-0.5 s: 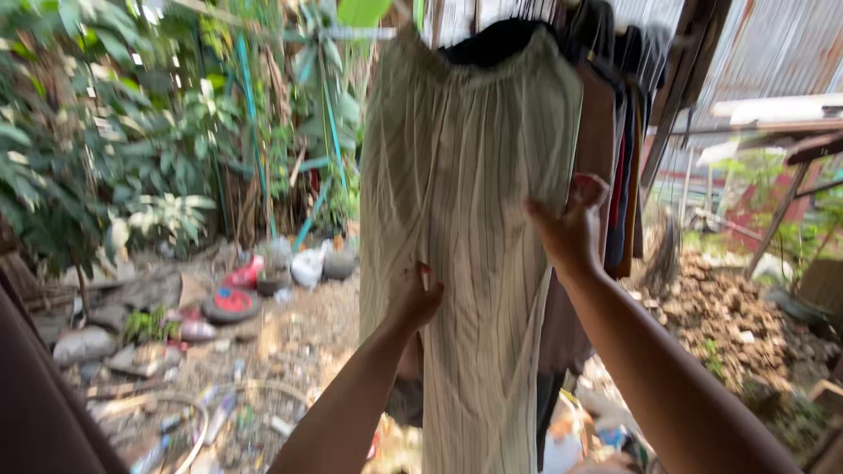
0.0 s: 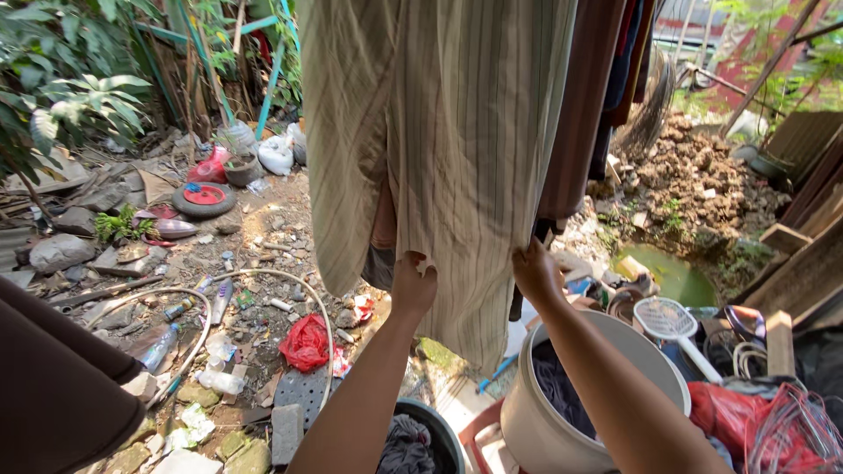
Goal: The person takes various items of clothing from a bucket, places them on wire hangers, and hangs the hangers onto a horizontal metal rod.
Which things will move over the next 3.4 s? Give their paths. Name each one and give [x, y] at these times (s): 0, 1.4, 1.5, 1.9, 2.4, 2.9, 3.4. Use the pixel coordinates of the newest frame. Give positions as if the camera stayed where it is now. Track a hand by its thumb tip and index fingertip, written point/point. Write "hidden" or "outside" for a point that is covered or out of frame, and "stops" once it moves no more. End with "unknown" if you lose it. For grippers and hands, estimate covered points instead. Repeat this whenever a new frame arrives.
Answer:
cream striped trousers: [435, 132] [448, 226] stops
dark purple garment: [560, 384] [599, 383] [610, 381] [617, 371] [671, 429] [671, 429] hidden
light grey-beige garment: hidden [658, 421] [658, 421] [648, 415] [699, 363] [710, 361] [667, 406]
left hand: [430, 267]/[420, 255] [563, 386]/[557, 360] [555, 369]/[547, 345] [584, 392]/[572, 345] [617, 342]/[616, 343] [717, 301]/[730, 302] [621, 385]/[624, 373]
right hand: [510, 256]/[515, 244] [640, 390]/[617, 389] [624, 383]/[613, 386] [624, 402]/[618, 399] [715, 357]/[713, 342] [642, 408]/[655, 380] [715, 386]/[686, 376]

